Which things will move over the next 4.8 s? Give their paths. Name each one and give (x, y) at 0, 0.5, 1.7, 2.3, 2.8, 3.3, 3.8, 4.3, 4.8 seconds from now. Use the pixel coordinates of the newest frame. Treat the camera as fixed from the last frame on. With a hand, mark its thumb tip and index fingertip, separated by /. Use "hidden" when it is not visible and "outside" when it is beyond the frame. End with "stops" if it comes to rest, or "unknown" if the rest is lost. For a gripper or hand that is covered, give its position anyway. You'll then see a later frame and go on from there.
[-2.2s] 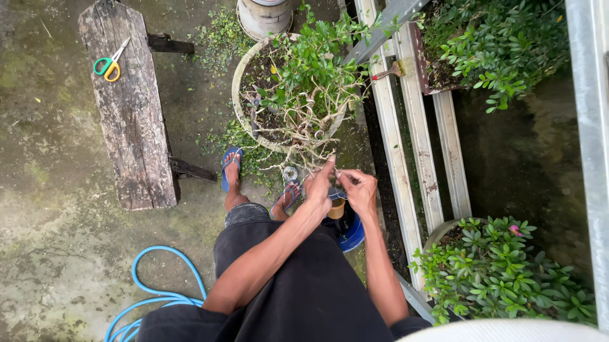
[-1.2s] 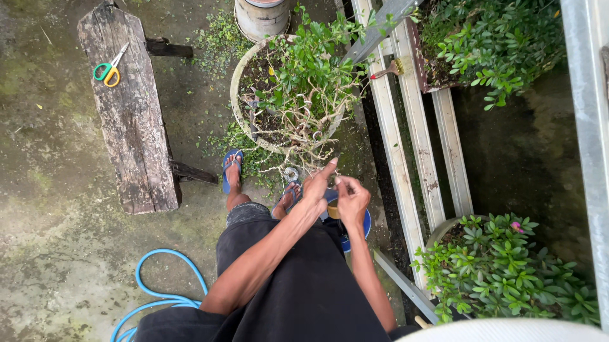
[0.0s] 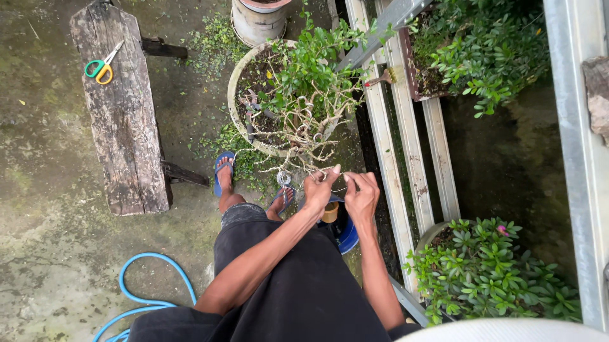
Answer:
thin piece of silver wire: (339, 187) hidden (341, 179) (348, 174) (332, 168) (331, 169) (331, 167) (329, 167) (350, 165)
left hand: (342, 164)/(339, 170) (337, 168)/(336, 173) (339, 170)/(337, 178) (334, 168)/(341, 184) (325, 172)/(330, 175) (323, 165)/(330, 173) (321, 166)/(327, 175) (322, 167)/(327, 176) (326, 171)/(332, 180)
right hand: (348, 176)/(343, 175) (342, 186)/(337, 184) (347, 176)/(343, 177) (342, 176)/(339, 169) (328, 172)/(327, 160) (331, 170)/(331, 164) (332, 169)/(334, 169) (334, 167)/(331, 170) (351, 167)/(347, 139)

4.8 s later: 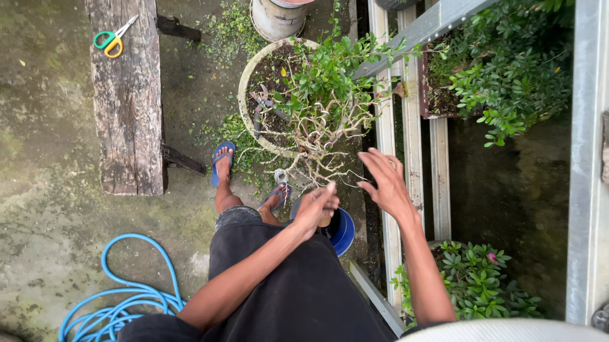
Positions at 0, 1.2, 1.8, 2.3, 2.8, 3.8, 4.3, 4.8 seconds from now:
dark-handled pruning shears: (263, 105) (257, 108) (290, 206) (380, 248) (357, 197) (349, 201) (348, 224) (346, 247)
left hand: (332, 184)/(336, 193) (253, 132)/(249, 137) (268, 227)/(260, 237) (345, 274)/(328, 282) (351, 180)/(347, 184) (367, 182)/(362, 184) (380, 194)/(374, 199) (323, 230)/(332, 223)
right hand: (358, 183)/(358, 155) (259, 223)/(258, 223) (296, 210)/(271, 211) (355, 261)/(361, 228) (355, 221)/(353, 209) (342, 214)/(342, 207) (342, 211)/(344, 199) (344, 261)/(350, 267)

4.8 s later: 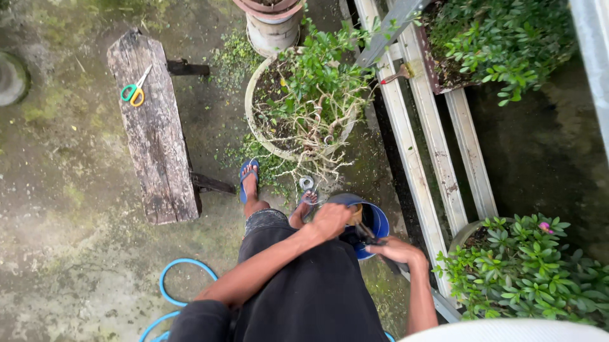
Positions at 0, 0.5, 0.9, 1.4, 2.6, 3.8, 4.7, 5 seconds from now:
dark-handled pruning shears: (366, 236) (315, 187) (285, 152) (287, 147) stops
thin piece of silver wire: hidden (247, 202) (227, 200) hidden (282, 220) (285, 201) (329, 182) (330, 173)
left hand: (341, 222)/(349, 215) (244, 230)/(243, 233) (211, 222)/(219, 220) (202, 199)/(201, 206) (265, 216)/(264, 223) (264, 194)/(266, 199) (319, 156)/(317, 155) (316, 156)/(316, 154)
right hand: (366, 250)/(376, 256) (308, 200)/(319, 179) (279, 164)/(295, 153) (228, 165)/(229, 160) (277, 234)/(272, 227) (273, 218)/(268, 209) (330, 209)/(326, 201) (339, 194)/(335, 186)

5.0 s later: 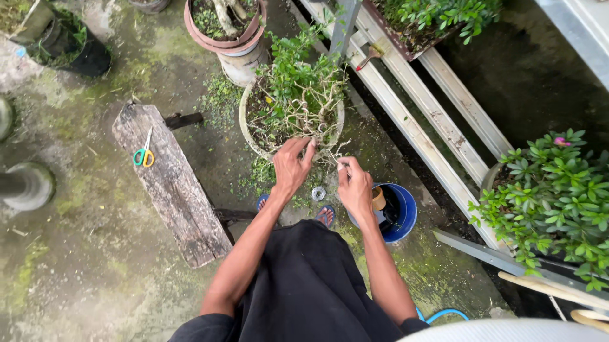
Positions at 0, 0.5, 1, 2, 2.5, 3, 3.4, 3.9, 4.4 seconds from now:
thin piece of silver wire: (332, 157) (330, 155) (330, 153) (318, 143) (316, 151) (317, 154) (316, 149) (317, 153) (319, 154)
left hand: (312, 141)/(312, 142) (302, 136)/(302, 146) (318, 139)/(316, 144) (310, 148)/(316, 138) (314, 147)/(315, 144) (318, 151)/(315, 159) (319, 153)/(317, 159) (317, 161)/(320, 161) (322, 168)/(326, 168)
right hand: (343, 167)/(338, 162) (345, 166)/(339, 160) (340, 158)/(334, 153) (328, 157)/(323, 149) (316, 167)/(314, 152) (320, 162)/(319, 151) (320, 158)/(318, 131) (322, 159)/(317, 137) (329, 154)/(322, 144)

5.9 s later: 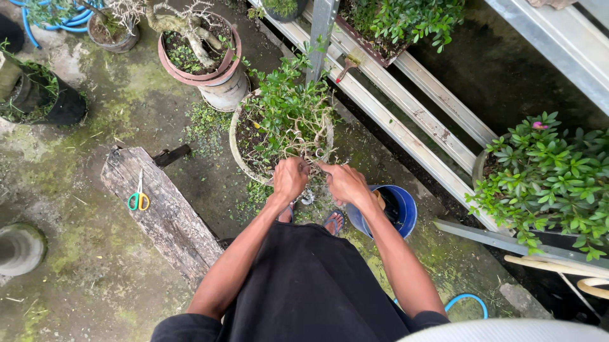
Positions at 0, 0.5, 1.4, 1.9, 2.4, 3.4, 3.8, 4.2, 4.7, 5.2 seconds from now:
thin piece of silver wire: (311, 166) (313, 171) (313, 180) (320, 177) (310, 178) (310, 169) (321, 174) (315, 181) (308, 179) (304, 175)
left hand: (307, 171)/(308, 174) (308, 163)/(312, 165) (313, 195)/(315, 200) (323, 184)/(326, 179) (305, 196)/(307, 199) (304, 161)/(304, 159) (321, 169)/(324, 169) (310, 191)/(314, 192) (305, 192)/(309, 192) (300, 176)/(299, 181)
right hand: (332, 179)/(323, 167) (333, 179)/(322, 169) (327, 173)/(319, 166) (323, 171)/(314, 168) (319, 174)/(316, 171) (336, 178)/(324, 170) (336, 179)/(323, 177) (335, 176)/(323, 170) (325, 176)/(316, 171) (322, 176)/(314, 174)

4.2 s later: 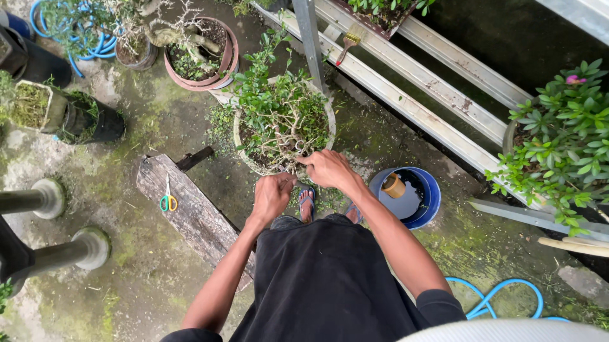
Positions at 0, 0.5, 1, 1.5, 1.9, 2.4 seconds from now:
thin piece of silver wire: (295, 173) (289, 172) (286, 168) (298, 172) (299, 183) (280, 175)
left hand: (293, 184)/(298, 184) (290, 184)/(295, 184) (281, 169)/(282, 175) (296, 180)/(297, 186) (301, 186)/(302, 178) (276, 179)/(280, 173)
right hand: (311, 167)/(301, 161) (301, 167)/(292, 163) (303, 168)/(296, 167) (308, 172)/(300, 169) (307, 168)/(297, 159) (306, 207)/(304, 189)

